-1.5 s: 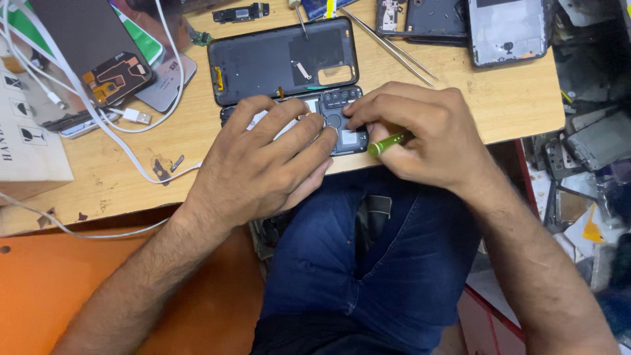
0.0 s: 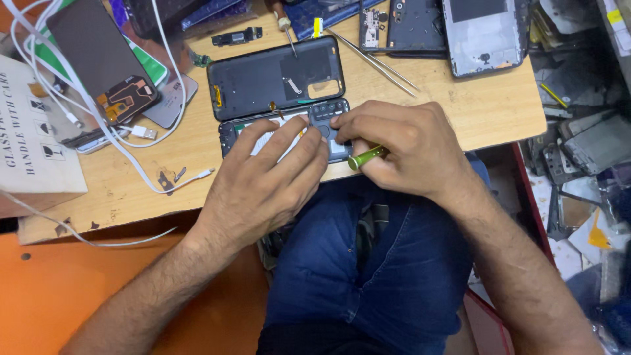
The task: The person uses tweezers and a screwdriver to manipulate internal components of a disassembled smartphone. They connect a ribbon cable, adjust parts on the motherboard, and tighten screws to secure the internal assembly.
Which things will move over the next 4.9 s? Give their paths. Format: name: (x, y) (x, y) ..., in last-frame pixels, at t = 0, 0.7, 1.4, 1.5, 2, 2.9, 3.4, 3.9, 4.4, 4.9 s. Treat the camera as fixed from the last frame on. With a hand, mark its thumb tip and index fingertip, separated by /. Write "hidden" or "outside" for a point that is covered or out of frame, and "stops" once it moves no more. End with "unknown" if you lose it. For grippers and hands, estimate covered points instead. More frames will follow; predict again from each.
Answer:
green precision screwdriver: (366, 157) (319, 90) (373, 140) (376, 162) (368, 176) (396, 234) (391, 249) (449, 150) (425, 196) (360, 209)
small silver connector bracket: (293, 86) hidden hidden hidden hidden (342, 246) hidden hidden hidden (344, 153)
left hand: (318, 168)/(316, 143) (255, 134)/(239, 107) (263, 139)/(253, 121) (265, 139)/(255, 121) (270, 142)/(259, 127) (338, 250)/(325, 240) (341, 243)/(333, 232) (268, 155)/(258, 150) (275, 163)/(267, 155) (282, 165)/(272, 157)
right hand: (358, 142)/(346, 136) (327, 96)/(307, 74) (376, 130)/(354, 115) (386, 149)/(364, 134) (378, 165)/(358, 142) (356, 246)/(364, 238) (368, 239)/(365, 224) (411, 150)/(410, 139) (382, 166)/(390, 159) (348, 170)/(350, 163)

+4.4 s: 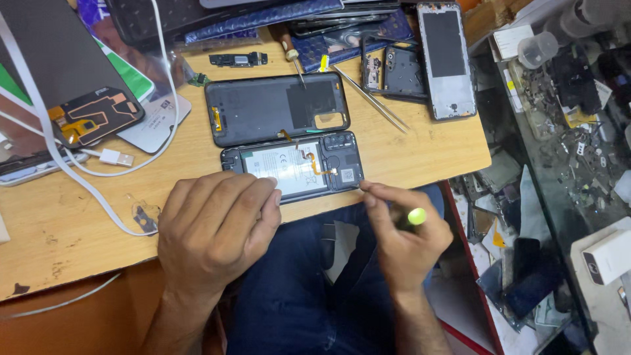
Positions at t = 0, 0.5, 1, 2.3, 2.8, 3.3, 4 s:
green precision screwdriver: (412, 218) (358, 234) (356, 231) (359, 228) (354, 225) (395, 256) (370, 73)
left hand: (273, 191)/(268, 183) (281, 193)/(272, 185) (283, 194)/(273, 185) (282, 193)/(273, 185) (282, 217)/(277, 210) (369, 289)/(351, 289) (174, 153)/(168, 163)
right hand: (370, 192)/(379, 186) (340, 197)/(349, 190) (338, 193)/(346, 187) (346, 201)/(344, 185) (346, 203)/(342, 186) (405, 257)/(386, 241) (351, 93)/(376, 11)

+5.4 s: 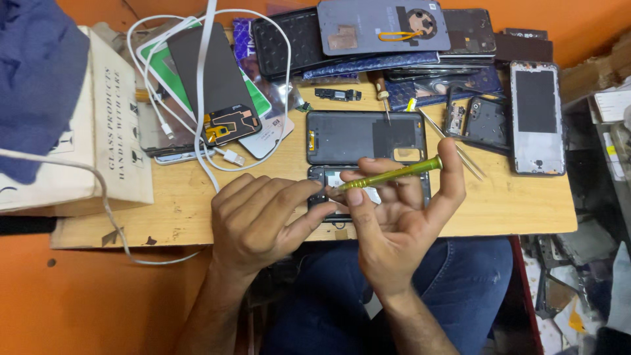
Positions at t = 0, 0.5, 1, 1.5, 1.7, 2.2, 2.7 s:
green precision screwdriver: (386, 177) (385, 179) (364, 194) (458, 205) (447, 209) (423, 215) (407, 215)
left hand: (333, 205)/(313, 187) (320, 197)/(313, 188) (308, 197)/(304, 186) (324, 229)/(320, 198) (327, 235)/(322, 202) (328, 239)/(322, 204) (322, 235)/(322, 202)
right hand: (359, 193)/(450, 150) (356, 194)/(447, 154) (334, 201)/(418, 174) (425, 212)/(521, 190) (417, 220)/(500, 190) (407, 226)/(456, 204) (394, 221)/(429, 200)

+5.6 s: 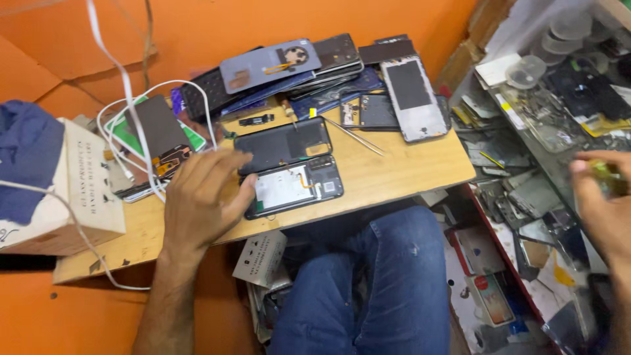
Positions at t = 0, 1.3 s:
green precision screwdriver: (603, 174) (296, 70)
stack of phone covers and panels: (271, 71) (248, 68)
left hand: (250, 178)/(243, 157) (237, 93)/(228, 73)
right hand: (542, 161)/(551, 155) (303, 72)/(284, 51)

